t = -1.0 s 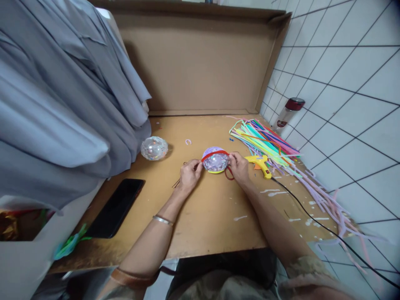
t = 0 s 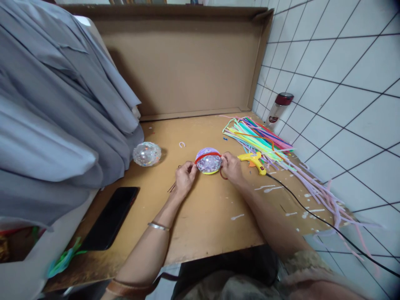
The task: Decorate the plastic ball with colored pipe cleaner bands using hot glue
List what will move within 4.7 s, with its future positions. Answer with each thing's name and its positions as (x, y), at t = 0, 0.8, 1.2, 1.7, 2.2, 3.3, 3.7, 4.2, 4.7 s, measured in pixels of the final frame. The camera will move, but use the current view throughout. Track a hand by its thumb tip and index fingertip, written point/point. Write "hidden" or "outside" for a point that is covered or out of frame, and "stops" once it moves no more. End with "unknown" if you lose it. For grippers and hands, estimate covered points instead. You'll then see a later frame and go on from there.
red pipe cleaner: (208, 154) (209, 155) (207, 155) (206, 153) (206, 153) (205, 152) (204, 153) (212, 140) (210, 140)
left hand: (197, 166)/(197, 170) (198, 164)/(198, 168) (194, 164)/(196, 165) (193, 164)/(195, 166) (194, 163)/(195, 168) (192, 164)/(193, 169) (192, 165)/(192, 169) (190, 164)/(192, 169) (186, 162)/(189, 166)

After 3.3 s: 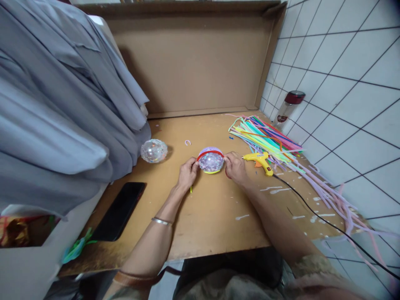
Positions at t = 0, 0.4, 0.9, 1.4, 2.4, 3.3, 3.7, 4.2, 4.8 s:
red pipe cleaner: (211, 151) (210, 151) (219, 138) (216, 139) (203, 163) (226, 169) (230, 175) (232, 176) (233, 179)
red-handled scissors: (231, 173) (231, 173) (231, 173) (231, 173) (231, 173) (243, 183) (249, 217) (258, 208) (258, 200)
left hand: (198, 162)/(198, 168) (198, 163)/(198, 167) (196, 162)/(197, 168) (192, 160)/(195, 164) (222, 181)/(221, 178) (219, 182)/(218, 185) (217, 185)/(216, 188) (220, 187)/(219, 190) (222, 187)/(220, 189)
right hand: (225, 157)/(222, 161) (225, 157)/(221, 162) (226, 157)/(222, 160) (228, 155)/(224, 157) (221, 181)/(217, 185) (240, 183)/(240, 176) (251, 224)/(239, 209) (262, 204)/(242, 201) (257, 194)/(242, 195)

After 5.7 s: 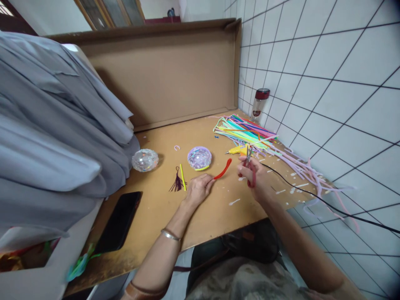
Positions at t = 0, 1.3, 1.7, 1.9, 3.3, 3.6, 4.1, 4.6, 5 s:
red pipe cleaner: (223, 172) (214, 174) (210, 172) (212, 173) (171, 160) (169, 160) (193, 150) (187, 155) (187, 153)
red pipe cleaner piece: hidden hidden hidden hidden (177, 163) (179, 170) (172, 184) stops
red-handled scissors: (248, 164) (230, 169) (223, 187) (223, 187) (210, 187) stops
yellow hot glue gun: (241, 150) (241, 150) (241, 150) (241, 150) (241, 150) (241, 150) (240, 150) (227, 144) (227, 146)
left hand: (214, 180)/(214, 182) (216, 177)/(219, 185) (213, 174)/(217, 171) (216, 175)/(218, 178) (171, 163)/(174, 160) (169, 162)/(173, 159) (202, 152)/(194, 148) (194, 155)/(188, 151) (192, 154)/(187, 150)
right hand: (237, 164)/(239, 159) (219, 171)/(224, 170) (220, 184)/(216, 192) (220, 183)/(217, 192) (214, 192)/(211, 192) (230, 159)/(235, 157) (240, 154)/(248, 151) (223, 147)/(230, 145) (226, 151)/(229, 148)

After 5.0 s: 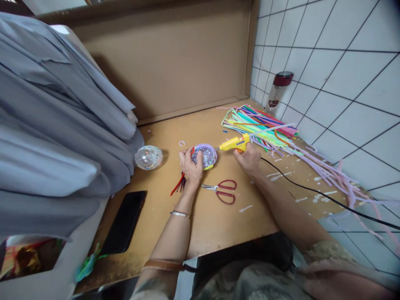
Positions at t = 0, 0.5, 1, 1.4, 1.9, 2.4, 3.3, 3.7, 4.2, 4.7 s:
red pipe cleaner: (193, 151) (193, 151) (194, 151) (193, 151) (193, 151) (194, 151) (194, 151) (198, 150) (199, 151) (212, 157)
yellow hot glue gun: (238, 143) (236, 145) (236, 144) (236, 144) (236, 144) (236, 144) (240, 141) (242, 146) (249, 148) (249, 148)
left hand: (199, 153)/(193, 148) (200, 152)/(194, 148) (200, 153)/(194, 148) (200, 152)/(195, 148) (200, 152)/(195, 147) (200, 153)/(195, 147) (201, 152)/(195, 147) (197, 154)/(197, 147) (198, 154)/(199, 148) (210, 159)/(213, 156)
right hand: (236, 149)/(240, 146) (235, 149)/(238, 146) (236, 151)/(239, 146) (236, 150)/(238, 145) (237, 150)/(238, 145) (236, 150)/(239, 145) (239, 147)/(243, 143) (241, 149)/(249, 146) (229, 149)/(227, 150) (220, 158)/(215, 160)

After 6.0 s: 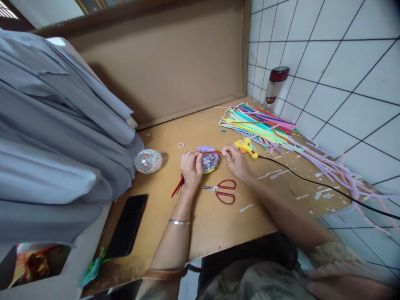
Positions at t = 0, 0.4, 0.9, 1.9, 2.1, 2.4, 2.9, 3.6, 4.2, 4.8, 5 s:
right hand: (224, 151)/(222, 156) (221, 154)/(220, 157) (219, 156)/(217, 159) (215, 156)/(221, 156) (216, 155)/(222, 154) stops

